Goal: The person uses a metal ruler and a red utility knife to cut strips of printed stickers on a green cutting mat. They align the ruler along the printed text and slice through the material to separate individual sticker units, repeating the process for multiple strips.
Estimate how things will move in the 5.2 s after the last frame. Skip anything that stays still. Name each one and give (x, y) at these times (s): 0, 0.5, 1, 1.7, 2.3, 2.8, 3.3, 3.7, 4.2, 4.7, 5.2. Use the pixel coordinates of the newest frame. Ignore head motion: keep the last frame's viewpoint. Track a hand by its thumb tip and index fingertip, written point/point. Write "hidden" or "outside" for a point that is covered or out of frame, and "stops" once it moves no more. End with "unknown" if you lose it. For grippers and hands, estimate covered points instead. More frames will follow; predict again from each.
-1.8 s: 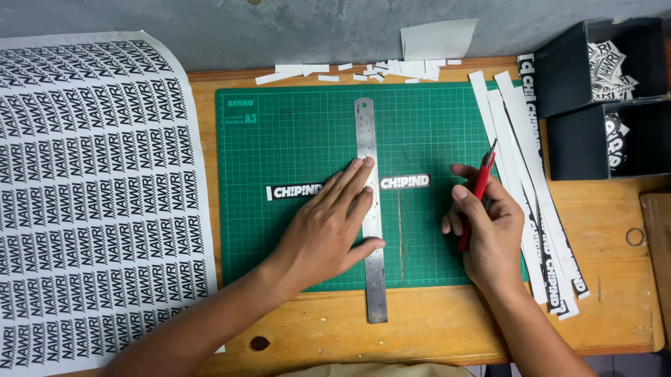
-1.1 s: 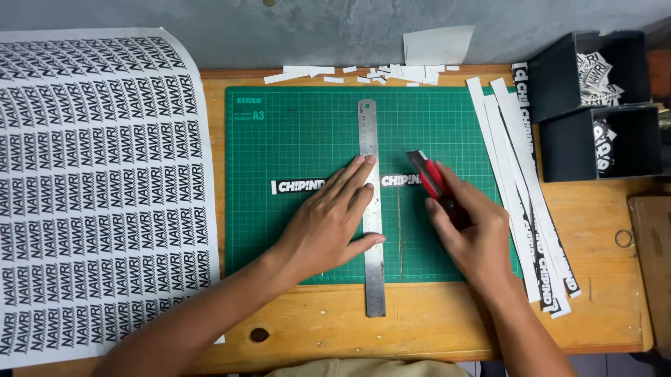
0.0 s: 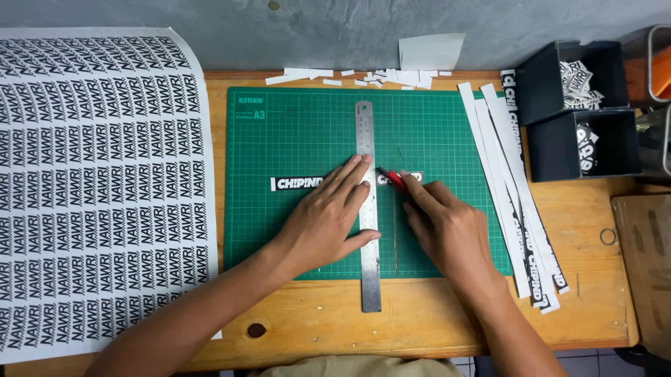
metal ruler: (368, 206) (368, 202) (367, 202) (365, 201) (366, 206) (366, 206) (366, 206) (366, 206) (366, 206) (359, 208) (313, 208)
red utility knife: (403, 185) (389, 187) (390, 205) (437, 226) (561, 221) (626, 206) (627, 215) (535, 229) (437, 223) (422, 224) (389, 226)
short CHIPIND sticker strip: (341, 181) (339, 176) (318, 178) (313, 176) (313, 176) (313, 176) (313, 176) (313, 176) (313, 180) (318, 180) (323, 178)
single CHIPIND sticker: hidden hidden (400, 186) (400, 181) (551, 151) (600, 153) (586, 148) hidden hidden hidden hidden
left hand: (383, 236)/(368, 186) (382, 233)/(369, 187) (380, 228)/(373, 182) (375, 225)/(410, 189) (469, 185)/(553, 169) (535, 156)/(596, 140) (511, 169)/(586, 154) (439, 172)/(437, 177) (365, 247)/(337, 181) (375, 248)/(374, 187) (328, 247)/(321, 187)
right hand: (412, 205)/(401, 174) (389, 215)/(388, 174) (394, 234)/(391, 189) (429, 240)/(432, 206) (546, 231)/(574, 198) (625, 216)/(622, 187) (623, 226)/(622, 199) (532, 242)/(526, 207) (435, 239)/(431, 206) (419, 238)/(413, 208) (388, 239)/(384, 206)

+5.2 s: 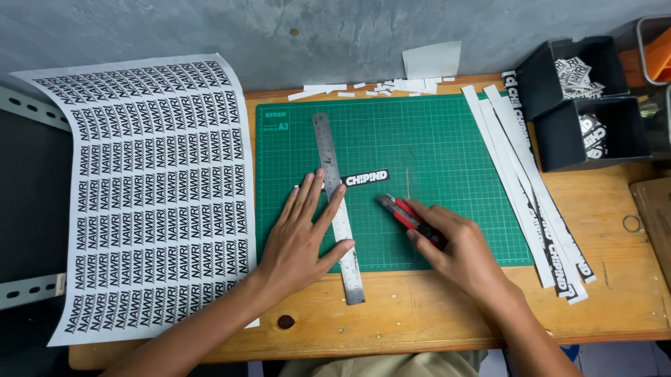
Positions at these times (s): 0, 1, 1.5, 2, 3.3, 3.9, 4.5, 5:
metal ruler: (338, 207) (372, 192) (375, 185) (378, 193) stops
red utility knife: (410, 220) (430, 205) (426, 206) (426, 206) (422, 208) (422, 207) (422, 206) (426, 202)
short CHIPIND sticker strip: (346, 181) (382, 179) stops
left hand: (353, 243)/(344, 187) (376, 226)/(379, 175) (393, 219)/(379, 166) (398, 233)/(373, 165) (395, 232)/(377, 168) (398, 232)/(380, 174) stops
right hand: (409, 232)/(403, 203) (427, 220)/(428, 187) (424, 221)/(425, 188) (425, 221)/(426, 188) (424, 221)/(423, 189) (423, 222)/(425, 187) (423, 221)/(423, 190) (422, 217)/(424, 181)

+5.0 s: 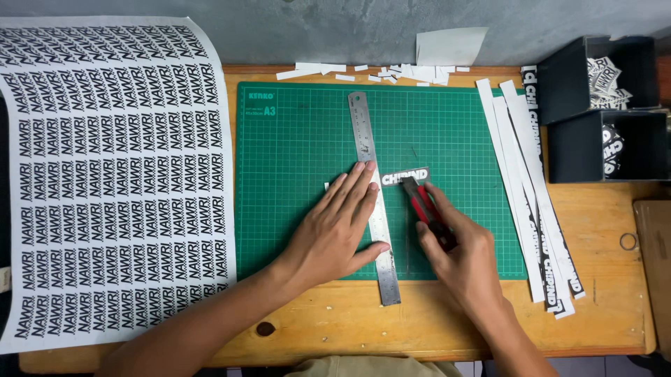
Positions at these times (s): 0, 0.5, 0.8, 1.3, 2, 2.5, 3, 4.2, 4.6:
metal ruler: (373, 198) (374, 199) (373, 198) (374, 199) (374, 201) (377, 203) (377, 203) (350, 206) (330, 201)
red utility knife: (427, 210) (401, 202) (395, 198) (415, 235) (449, 240) (616, 228) (655, 192) (417, 218) (410, 210)
short CHIPIND sticker strip: (381, 180) (374, 182) (373, 182) (350, 187) (359, 191) stops
single CHIPIND sticker: hidden hidden hidden (401, 196) (422, 200) (605, 168) (622, 153) hidden hidden
left hand: (394, 243)/(378, 183) (386, 249)/(375, 190) (386, 251)/(376, 190) (392, 247)/(380, 191) (389, 240)/(428, 209) (508, 188)/(607, 185) (547, 164)/(635, 136) (362, 277)/(365, 215) (350, 264)/(337, 212)
right hand: (421, 227)/(427, 187) (403, 221)/(401, 183) (399, 222)/(394, 181) (412, 253)/(416, 210) (441, 255)/(441, 220) (592, 238)/(621, 196) (645, 209)/(663, 174) (418, 235)/(416, 199) (404, 225)/(408, 191)

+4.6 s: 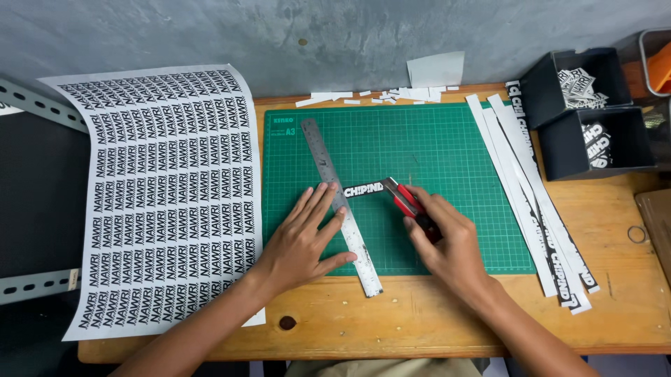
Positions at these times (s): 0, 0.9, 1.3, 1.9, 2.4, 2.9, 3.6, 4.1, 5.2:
metal ruler: (341, 206) (354, 209) (367, 211) (358, 197) (360, 205) stops
red utility knife: (410, 206) (385, 213) (403, 206) (414, 206) (413, 203) (459, 198) (436, 197) (439, 197) (442, 198)
short CHIPIND sticker strip: (363, 190) (368, 189) (385, 185) stops
left hand: (359, 258)/(346, 213) (362, 251)/(344, 200) (381, 258)/(365, 200) (381, 239)/(359, 182) (376, 247)/(363, 188) stops
right hand: (406, 220)/(407, 189) (387, 224)/(386, 209) (405, 212)/(405, 206) (416, 213)/(417, 208) (416, 211)/(418, 205) (468, 194)/(467, 177) (437, 193)/(431, 174) (443, 191)/(435, 172) (445, 189)/(436, 172)

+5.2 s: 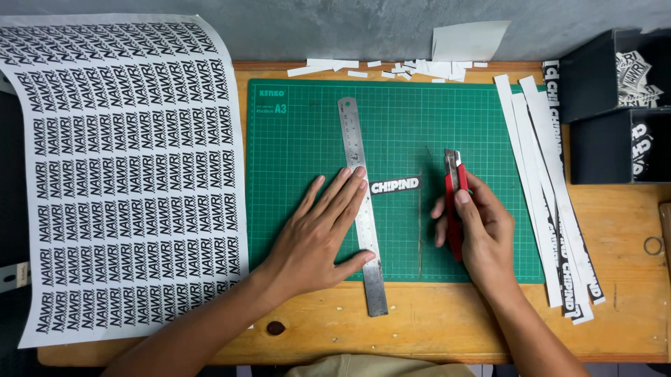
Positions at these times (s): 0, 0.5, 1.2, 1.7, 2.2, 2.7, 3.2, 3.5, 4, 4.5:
red utility knife: (456, 201) (457, 201) (455, 200) (455, 200) (406, 212) (383, 207) (382, 222) (425, 238) (422, 217) (467, 221)
short CHIPIND sticker strip: (394, 185) (394, 185) (394, 185) (394, 185) (394, 185) (394, 185) (394, 185) (394, 185) (395, 183) (439, 182)
left hand: (376, 255)/(367, 184) (377, 256)/(368, 188) (376, 256)/(367, 190) (375, 253)/(368, 189) (376, 253)/(367, 197) (372, 257)/(366, 200) (374, 257)/(365, 201) (376, 257)/(374, 197) (372, 257)/(380, 197) (393, 244)/(408, 187)
right hand: (462, 192)/(452, 168) (462, 192)/(452, 168) (460, 192)/(450, 168) (460, 191)/(450, 168) (402, 233)/(407, 180) (382, 230)/(383, 183) (382, 250)/(384, 202) (424, 256)/(425, 211) (423, 228)/(410, 191) (468, 237)/(457, 189)

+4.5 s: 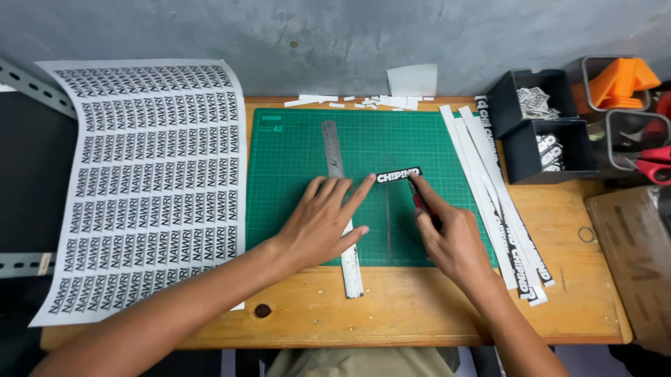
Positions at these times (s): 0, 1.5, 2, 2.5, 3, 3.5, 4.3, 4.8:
metal ruler: (342, 207) (334, 215) (327, 218) (328, 217) stops
red utility knife: (421, 203) (375, 200) (374, 193) (437, 184) (450, 219) (442, 210) (441, 210) (482, 199)
long CHIPIND sticker strip: hidden hidden hidden (488, 201) (444, 199) (425, 217) (423, 224) (445, 209)
left hand: (367, 229)/(374, 177) (359, 236)/(339, 174) (349, 236)/(329, 182) (364, 239)/(355, 184) (401, 232)/(405, 187) (386, 206)/(406, 188) (370, 221)/(371, 224) (394, 217)/(383, 218)
right hand: (423, 215)/(412, 179) (381, 212)/(376, 200) (377, 202)/(380, 195) (434, 193)/(442, 197) (441, 218)/(442, 228) (446, 214)/(448, 207) (441, 219)/(442, 207) (454, 202)/(480, 167)

